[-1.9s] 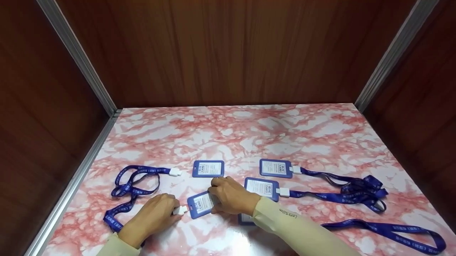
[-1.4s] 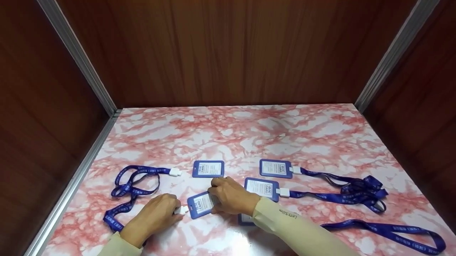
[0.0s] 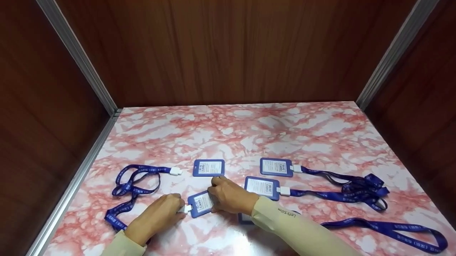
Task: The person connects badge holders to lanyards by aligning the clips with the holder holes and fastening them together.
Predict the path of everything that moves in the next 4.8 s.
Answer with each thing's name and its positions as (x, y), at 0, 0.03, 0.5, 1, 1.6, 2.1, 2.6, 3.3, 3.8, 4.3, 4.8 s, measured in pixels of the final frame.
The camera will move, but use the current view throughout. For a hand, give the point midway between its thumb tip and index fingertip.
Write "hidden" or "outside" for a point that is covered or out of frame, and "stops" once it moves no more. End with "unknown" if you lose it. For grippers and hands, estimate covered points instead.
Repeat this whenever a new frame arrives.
blue lanyard with white clip: (123, 220) (123, 220) (123, 222) (124, 223) (124, 223) (124, 223) (124, 223) (126, 222) (147, 220) stops
left hand: (186, 213) (186, 213) (187, 213) (187, 212) (190, 211) (189, 211) (188, 211) (191, 193) (184, 177) (180, 169) (178, 168)
right hand: (215, 202) (215, 202) (214, 201) (215, 201) (214, 201) (214, 201) (214, 201) (212, 197) (213, 195) (215, 193) (216, 193)

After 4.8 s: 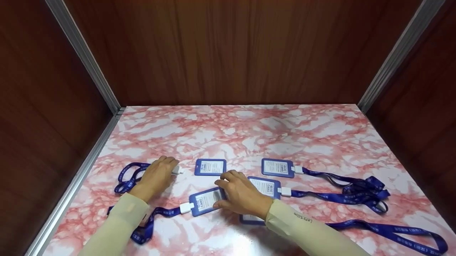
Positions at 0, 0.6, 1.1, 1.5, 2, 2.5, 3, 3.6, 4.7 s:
left hand: (180, 167) (181, 170) (179, 173) (181, 173) (184, 174) stops
right hand: (218, 192) (217, 193) (217, 192) (219, 188) (219, 180) (221, 171) (221, 168) (219, 166) (221, 170)

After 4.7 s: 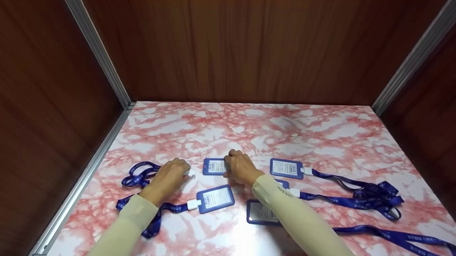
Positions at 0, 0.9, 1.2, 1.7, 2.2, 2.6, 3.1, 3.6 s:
left hand: (193, 173) (198, 172) (199, 172) (200, 171) (201, 171) stops

